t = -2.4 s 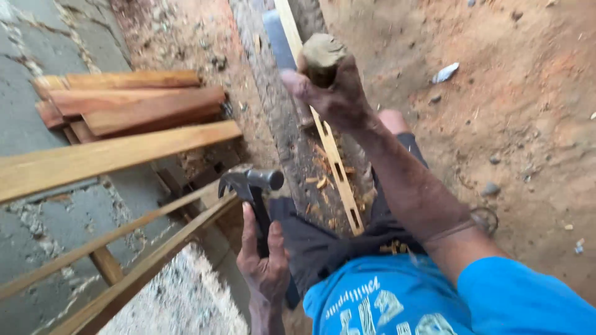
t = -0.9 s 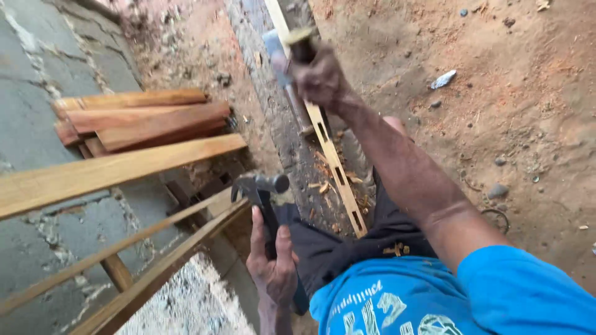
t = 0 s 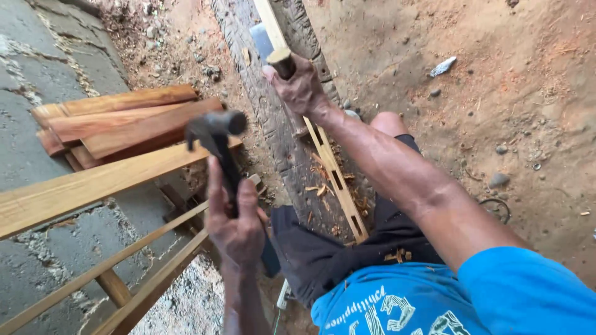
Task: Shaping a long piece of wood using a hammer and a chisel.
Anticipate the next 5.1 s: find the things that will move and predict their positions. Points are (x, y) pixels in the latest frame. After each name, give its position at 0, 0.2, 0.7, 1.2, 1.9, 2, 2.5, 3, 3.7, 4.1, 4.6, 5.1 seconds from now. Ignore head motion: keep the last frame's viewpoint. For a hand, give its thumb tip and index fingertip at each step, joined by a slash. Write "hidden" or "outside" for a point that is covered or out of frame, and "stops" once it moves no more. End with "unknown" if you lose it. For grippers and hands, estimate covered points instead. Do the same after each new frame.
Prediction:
black claw hammer: (231, 175) (169, 95) (207, 57) (236, 75) (226, 60) (256, 82) (196, 110) (281, 223) (311, 230) (280, 222) (252, 181) (228, 87)
narrow chisel with round flared handle: (287, 74) (281, 65) (282, 63) (281, 60) (286, 66) (284, 67) (315, 66) (333, 89) (334, 75) (285, 67) (275, 74) (277, 63)
left hand: (244, 185)/(212, 159) (191, 106)/(146, 74) (224, 52)/(211, 21) (250, 74)/(246, 42) (244, 65)/(242, 36) (245, 61)/(234, 27) (212, 129)/(181, 82) (293, 227)/(262, 203) (324, 237)/(303, 213) (293, 228)/(269, 207) (265, 188)/(239, 166) (234, 89)/(217, 56)
right hand: (267, 70)/(269, 65) (265, 69)/(267, 66) (267, 63)/(270, 61) (269, 62)/(269, 59) (277, 70)/(279, 72) (276, 71)/(278, 74) (285, 86)/(284, 75) (327, 98)/(319, 90) (308, 63)/(313, 71) (256, 64)/(271, 77) (248, 76)/(263, 83) (254, 65)/(264, 71)

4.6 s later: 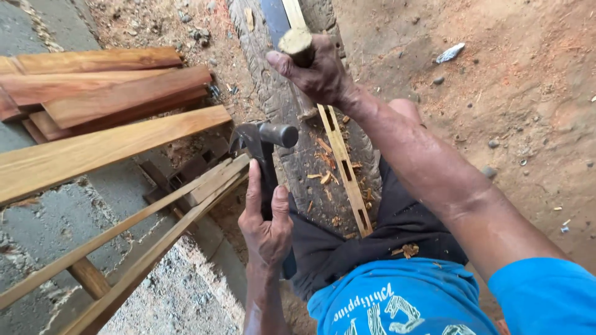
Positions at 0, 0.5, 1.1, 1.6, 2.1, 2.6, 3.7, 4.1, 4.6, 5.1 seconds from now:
black claw hammer: (267, 181) (254, 72) (268, 52) (265, 55) (272, 63) (237, 48) (270, 230) (325, 188) (295, 243) (293, 235)
narrow chisel with round flared handle: (304, 58) (303, 43) (306, 32) (300, 37) (303, 40) (314, 84) (358, 125) (349, 138) (333, 143) (344, 115)
left hand: (283, 191)/(254, 163) (261, 75)/(244, 29) (278, 52)/(273, 13) (274, 55)/(274, 22) (269, 63)/(275, 48) (247, 65)/(228, 9) (288, 243)/(251, 209) (326, 204)/(312, 174) (310, 251)/(275, 217) (313, 252)/(274, 217)
right hand: (272, 57)/(286, 67) (277, 42)/(287, 50) (291, 34)/(296, 44) (283, 36)/(290, 39) (287, 44)/(290, 52) (290, 73)/(292, 82) (325, 115)/(326, 119) (320, 136)/(314, 126) (307, 110)/(306, 111) (316, 119)/(319, 120)

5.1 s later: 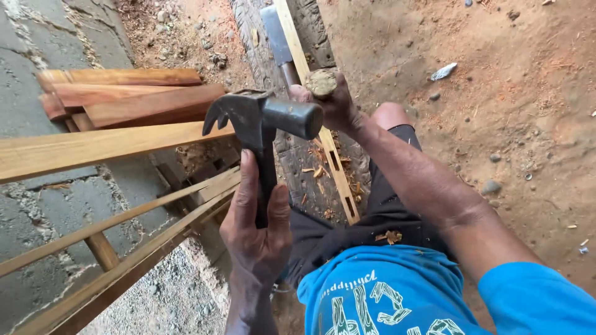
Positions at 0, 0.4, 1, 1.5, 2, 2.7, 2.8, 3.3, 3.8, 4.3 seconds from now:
black claw hammer: (264, 172) (270, 160) (275, 150) (282, 196) (274, 208) (268, 241) (263, 243) (268, 253) (286, 253) (301, 263)
narrow chisel with round flared handle: (322, 95) (315, 81) (306, 62) (336, 168) (333, 63) (323, 167) (320, 164) (335, 168) (340, 173) (334, 168)
left hand: (281, 190)/(247, 155) (289, 181)/(259, 148) (291, 170)/(264, 137) (295, 206)/(270, 178) (288, 222)/(259, 196) (285, 238)/(281, 245) (279, 242)/(276, 246) (286, 252)/(284, 259) (304, 248)/(299, 248) (325, 270)/(312, 253)
right hand: (298, 99)/(302, 101) (294, 118)/(300, 119) (293, 82)/(290, 79) (323, 178)/(333, 173) (310, 42)/(316, 60) (303, 198)/(304, 195) (306, 205)/(312, 196) (313, 182)/(331, 175) (322, 182)/(334, 174) (314, 177)/(330, 170)

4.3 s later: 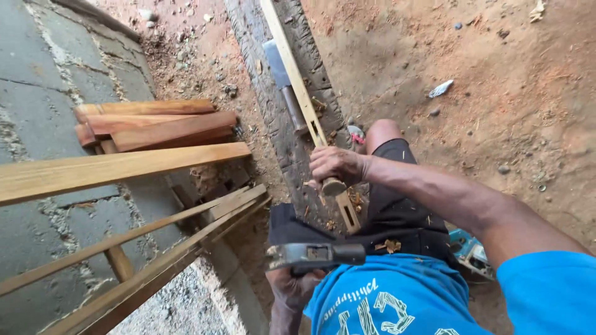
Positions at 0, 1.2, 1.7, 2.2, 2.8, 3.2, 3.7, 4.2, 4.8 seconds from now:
black claw hammer: (303, 265) (304, 220) (318, 247) (303, 246) (307, 251) (285, 307) (285, 300) (281, 289) (278, 296)
narrow chisel with round flared handle: (331, 174) (334, 166) (315, 70) (326, 92) (304, 132) (294, 111) (283, 92) (288, 100) (288, 100)
left hand: (325, 271)/(313, 257) (331, 225)/(304, 223) (333, 247)/(317, 248) (319, 253)/(313, 253) (319, 260)/(310, 257) (299, 303)/(290, 304) (300, 303)/(288, 303) (296, 289)/(290, 297) (294, 291)/(291, 291)
right hand: (312, 184)/(327, 176) (331, 184)/(322, 181) (293, 102)/(312, 84) (314, 120)/(314, 117) (318, 168)/(299, 147) (293, 135)/(291, 130) (286, 134)/(281, 127) (334, 188)/(318, 172) (297, 191)/(285, 159)

